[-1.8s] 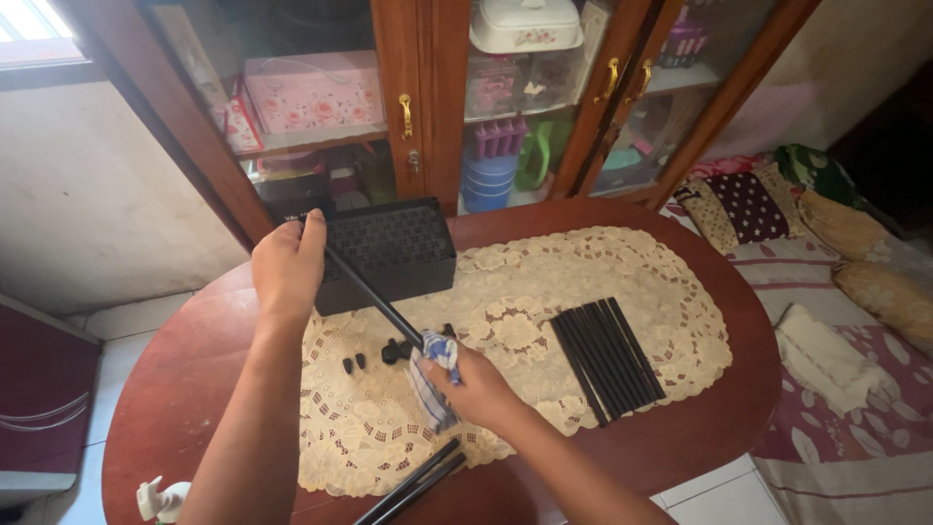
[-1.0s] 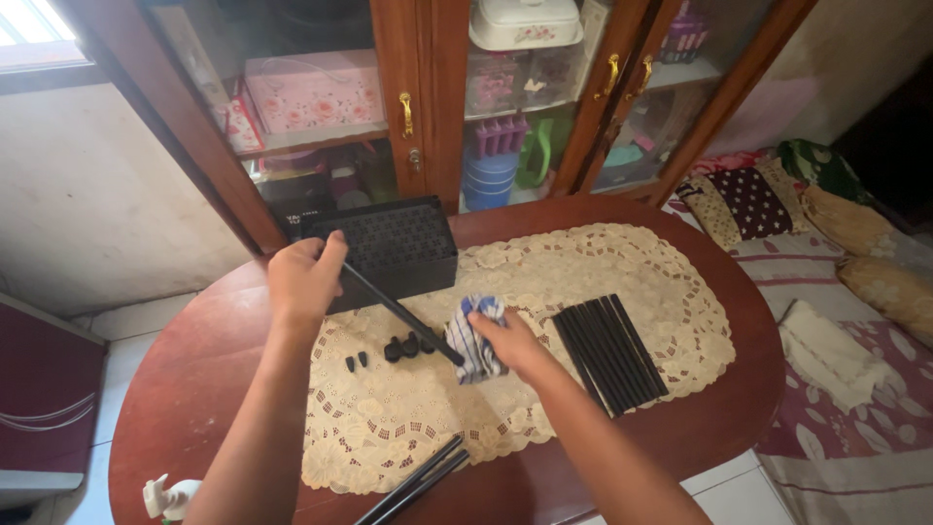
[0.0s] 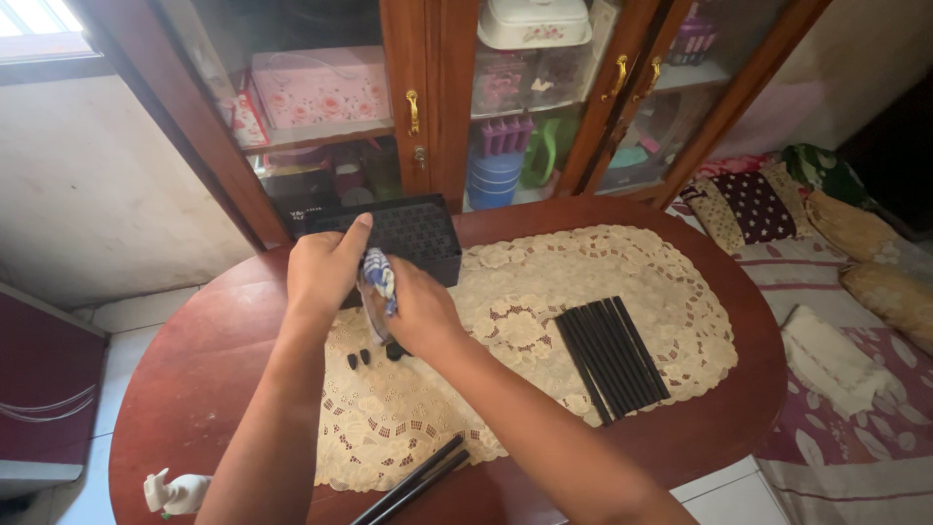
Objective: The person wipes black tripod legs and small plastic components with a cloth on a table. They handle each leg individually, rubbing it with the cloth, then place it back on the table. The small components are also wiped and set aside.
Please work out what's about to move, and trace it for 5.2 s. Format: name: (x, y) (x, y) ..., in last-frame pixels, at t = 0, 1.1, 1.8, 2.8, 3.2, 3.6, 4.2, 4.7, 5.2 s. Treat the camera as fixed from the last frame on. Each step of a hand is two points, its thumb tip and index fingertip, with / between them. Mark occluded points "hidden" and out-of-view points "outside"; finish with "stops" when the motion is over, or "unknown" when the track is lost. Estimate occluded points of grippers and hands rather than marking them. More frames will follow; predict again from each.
blue and white checked cloth: (378, 289) (430, 385) (470, 395) (548, 425) (580, 428) (585, 425) (590, 424) (592, 424) (574, 419)
black tube leg: (382, 299) (363, 298) (399, 317) (532, 354) (572, 360) (579, 363) stops
black tube leg: (410, 480) (410, 480) (410, 480) (410, 480) (410, 480) (410, 480) (411, 483) (415, 476) (411, 441)
left hand: (365, 218)/(353, 261) (313, 209)/(314, 251) (336, 235)/(330, 272) (400, 393)/(382, 408) (373, 496)/(358, 494) outside/(351, 495) outside/(348, 502) (361, 507)/(364, 455) (347, 447)/(342, 450)
right hand: (373, 290)/(380, 262) (418, 369)/(419, 370) (451, 394)/(465, 366) (542, 406)/(548, 410) (578, 409)/(597, 415) (587, 407)/(607, 413) (596, 410)/(618, 412) (594, 404)/(619, 412) (578, 399)/(584, 404)

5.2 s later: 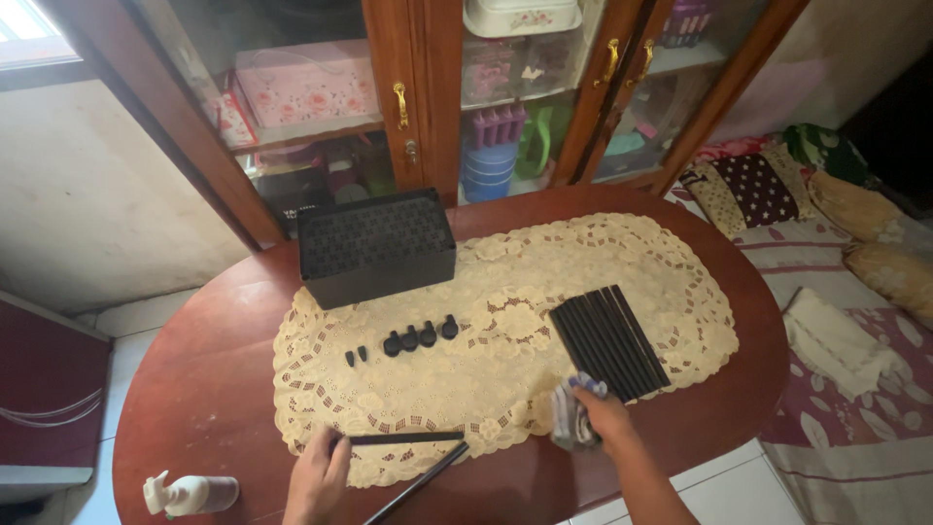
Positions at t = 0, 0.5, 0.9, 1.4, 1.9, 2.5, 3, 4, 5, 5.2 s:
blue and white checked cloth: (574, 410) (503, 320) (437, 285) (412, 287) (409, 295) (415, 331) (437, 367) (474, 413) (382, 277) (383, 287)
black tube leg: (399, 437) (429, 384) (449, 326) (433, 322) (433, 331) (416, 309) (399, 297) (362, 293) (411, 311) (413, 322)
left hand: (346, 443)/(341, 445) (390, 303)/(379, 312) (415, 230)/(398, 248) (405, 218)/(382, 240) (405, 225)/(386, 241) (368, 210)/(368, 241) (347, 198)/(348, 241) (313, 184)/(325, 207) (383, 209)/(365, 263) (378, 214)/(365, 253)
right hand: (578, 389)/(584, 394) (519, 299)/(513, 299) (475, 247)/(436, 252) (418, 265)/(409, 253) (389, 287)/(403, 257) (401, 307)/(408, 314) (423, 344)/(432, 343) (463, 392)/(466, 385) (374, 264)/(380, 250) (373, 265)/(375, 256)

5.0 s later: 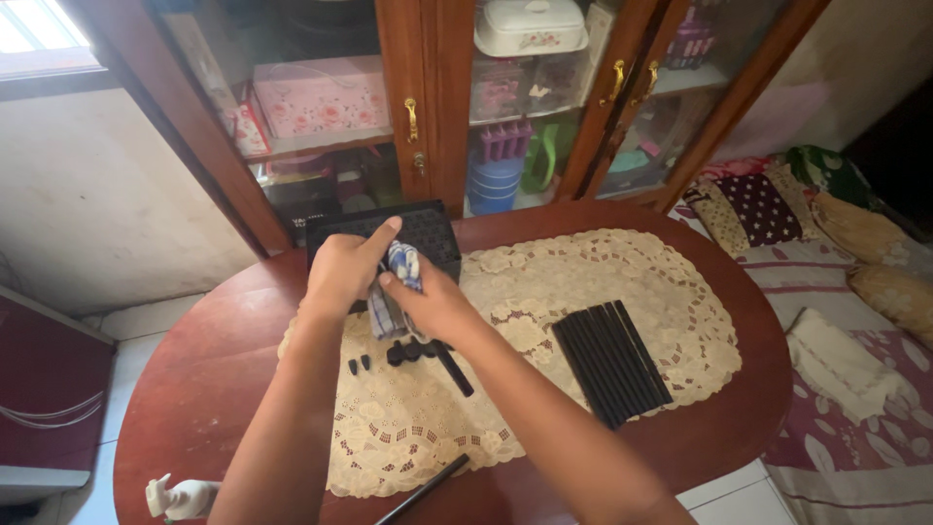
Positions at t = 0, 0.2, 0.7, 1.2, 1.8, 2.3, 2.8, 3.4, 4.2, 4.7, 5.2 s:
blue and white checked cloth: (392, 289) (393, 299) (392, 319) (420, 358) (438, 388) (470, 431) (470, 306) (388, 298) (409, 347) (429, 368) (447, 395)
black tube leg: (421, 322) (423, 333) (414, 326) (400, 306) (396, 303) (396, 314) (404, 323) (416, 319) (384, 291) (379, 287) (371, 298)
left hand: (396, 222)/(377, 274) (391, 227)/(376, 265) (370, 226)/(363, 253) (364, 219)/(360, 255) (355, 211)/(353, 245) (346, 218)/(342, 254) (376, 232)/(357, 268) (376, 210)/(364, 251) (347, 202)/(344, 234) (335, 193)/(332, 232) (308, 195)/(311, 225)
right hand: (385, 276)/(391, 262) (384, 277)/(386, 268) (381, 302)/(389, 293) (407, 336)/(415, 331) (427, 372)/(434, 363) (454, 411)/(459, 396) (463, 290)/(468, 283) (380, 279)/(383, 262) (397, 326)/(399, 320) (416, 349)/(418, 342) (435, 380)/(437, 372)

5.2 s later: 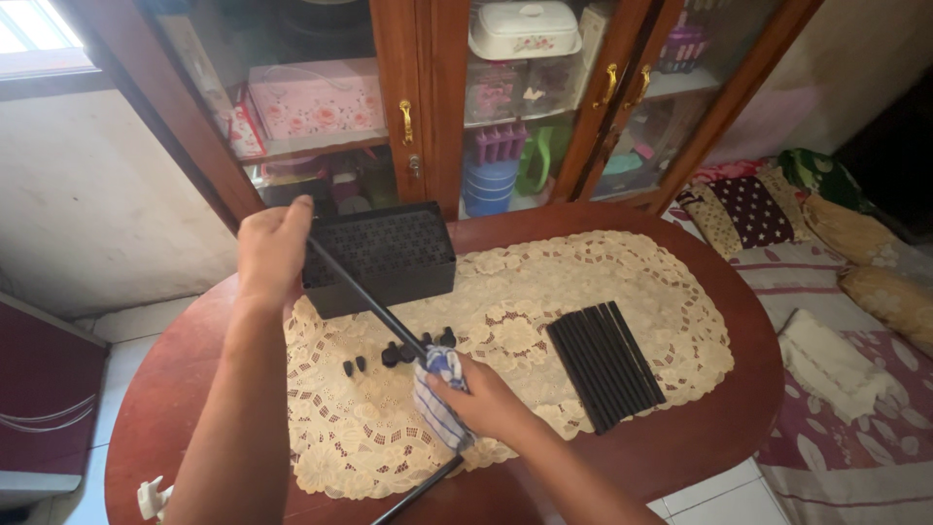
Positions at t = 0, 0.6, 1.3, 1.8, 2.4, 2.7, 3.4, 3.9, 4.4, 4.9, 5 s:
blue and white checked cloth: (442, 395) (450, 318) (463, 343) (454, 370) (433, 292) (404, 303) (422, 363) (432, 380) (441, 404) (484, 392) (485, 360)
black tube leg: (366, 299) (420, 273) (456, 318) (439, 350) (446, 320) (423, 314) (395, 292) (390, 294) (392, 304) (375, 323) (384, 335)
left hand: (302, 196)/(306, 226) (349, 290)/(369, 304) (407, 282)/(417, 297) (440, 242)/(425, 271) (415, 220)/(405, 251) (388, 201)/(379, 233) (352, 195)/(348, 235) (347, 195)/(345, 226) (350, 202)/(351, 236) (337, 216)/(337, 236) (358, 223)/(354, 249)
right hand: (430, 380)/(432, 373) (436, 314)/(447, 305) (444, 333)/(451, 326) (432, 365)/(433, 350) (447, 251)/(430, 261) (398, 276)/(399, 279) (413, 340)/(421, 338) (424, 360)/(436, 357) (429, 379)/(431, 385) (483, 365)/(493, 370) (488, 335)/(489, 335)

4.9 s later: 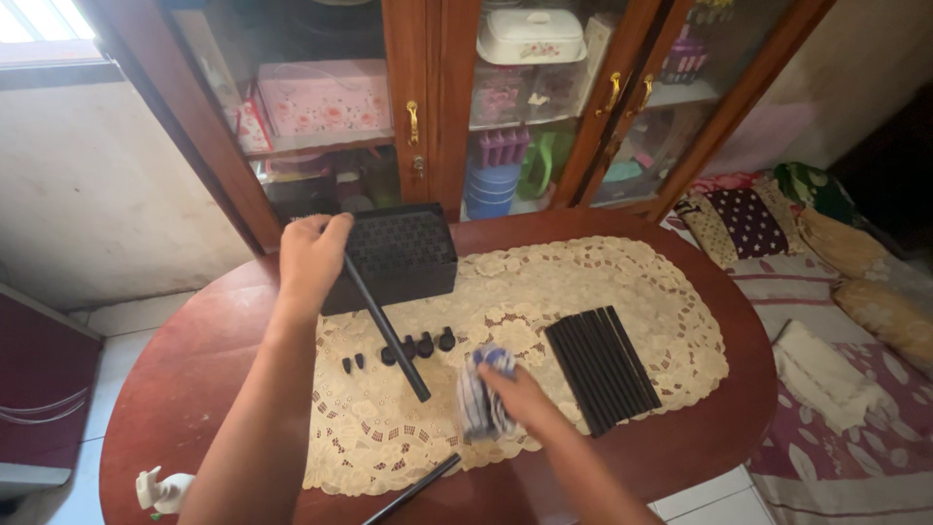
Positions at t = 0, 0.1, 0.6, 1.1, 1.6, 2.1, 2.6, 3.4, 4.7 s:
blue and white checked cloth: (484, 394) (486, 361) (414, 287) (393, 310) (410, 361) (424, 389) (442, 429) (425, 292) (413, 355)
black tube leg: (380, 321) (388, 332) (435, 322) (415, 324) (393, 307) (390, 306) (390, 318) (409, 293) (399, 304)
left hand: (347, 214)/(345, 234) (367, 221)/(361, 247) (409, 215)/(388, 257) (387, 211)/(372, 249) (362, 208)/(351, 247) (356, 202)/(344, 242) (351, 207)/(342, 252) (406, 234)/(384, 290) (360, 217)/(358, 248)
right hand: (484, 367)/(493, 372) (490, 336)/(490, 337) (417, 257)/(407, 263) (387, 290)/(388, 285) (399, 339)/(405, 340) (414, 369)/(416, 370) (434, 408)/(436, 410) (410, 308)/(429, 298) (405, 338)/(408, 326)

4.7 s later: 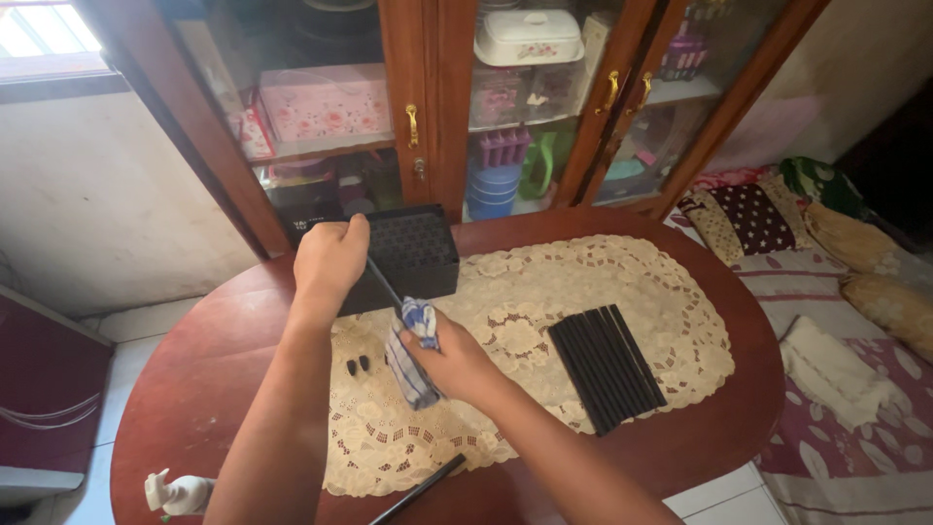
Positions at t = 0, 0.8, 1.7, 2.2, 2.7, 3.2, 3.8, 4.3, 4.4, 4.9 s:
blue and white checked cloth: (413, 351) (440, 400) (498, 413) (500, 428) (544, 445) (589, 439) (591, 443) (592, 446) (594, 447) (573, 428)
black tube leg: (398, 302) (392, 305) (396, 307) (433, 354) (506, 366) (568, 370) (568, 380) stops
black tube leg: (417, 491) (417, 491) (417, 491) (417, 491) (417, 491) (417, 491) (417, 491) (412, 487) (415, 473) (416, 411)
left hand: (359, 216)/(358, 248) (347, 209)/(344, 248) (327, 220)/(332, 261) (382, 279)/(381, 312) (404, 367)/(395, 382) outside/(360, 497) outside/(353, 522) (367, 511)/(355, 504) (366, 489)/(358, 486) (372, 366)/(374, 364)
right hand: (403, 334)/(407, 323) (433, 382)/(434, 380) (483, 403)/(490, 394) (488, 414)/(502, 401) (538, 428)/(549, 424) (586, 425)/(603, 428) (589, 426)/(611, 433) (590, 429)/(615, 438) (590, 428)/(616, 439) (580, 405)/(579, 407)

